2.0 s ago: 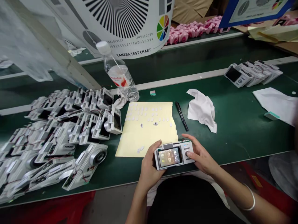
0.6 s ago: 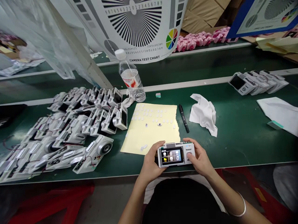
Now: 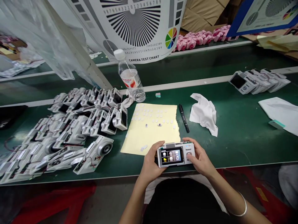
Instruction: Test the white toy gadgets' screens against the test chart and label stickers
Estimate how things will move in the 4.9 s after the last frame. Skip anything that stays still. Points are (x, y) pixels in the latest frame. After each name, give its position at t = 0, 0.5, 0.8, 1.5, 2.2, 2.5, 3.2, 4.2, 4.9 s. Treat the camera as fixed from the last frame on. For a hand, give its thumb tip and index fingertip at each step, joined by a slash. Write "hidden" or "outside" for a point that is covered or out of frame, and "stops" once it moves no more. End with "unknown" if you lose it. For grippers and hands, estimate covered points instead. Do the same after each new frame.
white toy camera: (176, 154) (176, 154) (176, 154) (176, 155) (176, 154) (176, 155) (169, 169) (171, 185) (170, 187)
left hand: (168, 160)/(163, 143) (168, 160)/(164, 143) (168, 160)/(164, 143) (167, 160)/(164, 143) (166, 161)/(164, 143) (169, 163)/(164, 143) (169, 177)/(173, 161) (180, 200)/(179, 190) (178, 206)/(177, 190)
right hand: (186, 154)/(183, 140) (185, 153)/(183, 139) (185, 154)/(183, 140) (187, 155)/(184, 140) (186, 157)/(183, 139) (184, 160)/(182, 139) (174, 188)/(171, 167) (171, 196)/(170, 187) (169, 200)/(169, 190)

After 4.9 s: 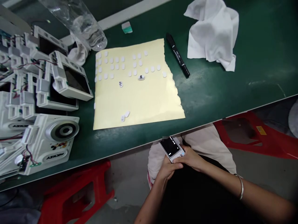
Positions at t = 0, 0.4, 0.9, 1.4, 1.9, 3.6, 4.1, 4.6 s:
white toy camera: (172, 149) (172, 152) (172, 151) (171, 151) (172, 152) (191, 178) (179, 122) (173, 113)
left hand: (183, 164)/(180, 150) (186, 168)/(181, 154) (181, 161)/(178, 150) (180, 160)/(177, 149) (184, 166)/(180, 152) (182, 194)/(169, 152) (174, 134)/(150, 103) (168, 126)/(147, 102)
right hand: (172, 160)/(171, 152) (173, 166)/(174, 158) (169, 161)/(171, 157) (168, 160)/(169, 156) (171, 163)/(172, 157) (213, 192)/(193, 161) (206, 130)/(194, 87) (188, 104)/(180, 89)

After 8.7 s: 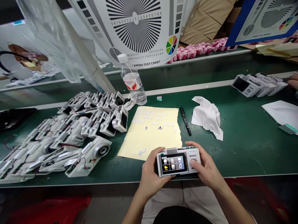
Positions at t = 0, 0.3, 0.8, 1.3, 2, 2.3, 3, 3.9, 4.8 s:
white toy camera: (179, 162) (179, 162) (179, 162) (179, 162) (179, 163) (179, 162) (180, 163) (177, 163) (146, 112)
black marker pen: (185, 121) (185, 121) (185, 121) (185, 121) (185, 121) (185, 121) (185, 121) (185, 121) (188, 128)
left hand: (173, 172)/(164, 150) (174, 172)/(164, 150) (174, 172)/(165, 150) (174, 172)/(164, 150) (174, 173)/(164, 150) (173, 173)/(164, 150) (174, 173)/(164, 150) (171, 175)/(161, 151) (149, 118)/(138, 108)
right hand: (188, 159)/(186, 144) (188, 159)/(186, 144) (189, 159)/(186, 144) (189, 158)/(186, 144) (189, 161)/(185, 144) (189, 165)/(185, 143) (189, 159)/(186, 144) (190, 168)/(186, 142) (195, 126)/(184, 129)

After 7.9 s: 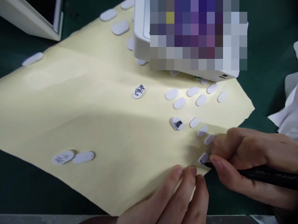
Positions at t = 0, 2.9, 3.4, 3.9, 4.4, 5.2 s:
right hand: (210, 152)/(238, 185) (214, 144)/(251, 169) (219, 147)/(253, 171) (217, 146)/(241, 177) (223, 145)/(242, 175) (221, 144)/(232, 169)

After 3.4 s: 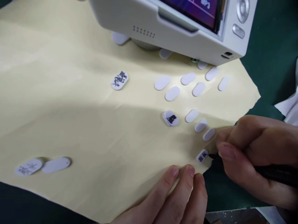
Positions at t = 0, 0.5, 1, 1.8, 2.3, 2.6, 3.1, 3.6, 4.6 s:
black marker pen: (265, 172) (265, 165) (265, 167) (265, 167) outside hidden hidden hidden hidden
yellow sticker sheet: (116, 112) (116, 112) (116, 112) (116, 112) (116, 112) (126, 121) (136, 157) stops
right hand: (219, 143)/(259, 170) (217, 141)/(245, 176) (224, 141)/(247, 175) (222, 140)/(234, 169) unknown

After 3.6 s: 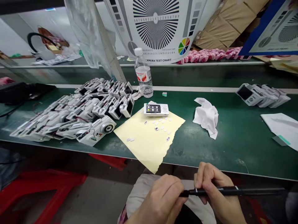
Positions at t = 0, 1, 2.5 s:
black marker pen: (233, 191) (197, 150) (189, 108)
left hand: (184, 196)/(187, 200) (175, 152)/(174, 164) (151, 116)/(149, 106)
right hand: (199, 180)/(206, 196) (193, 139)/(189, 137) (172, 138)/(167, 142)

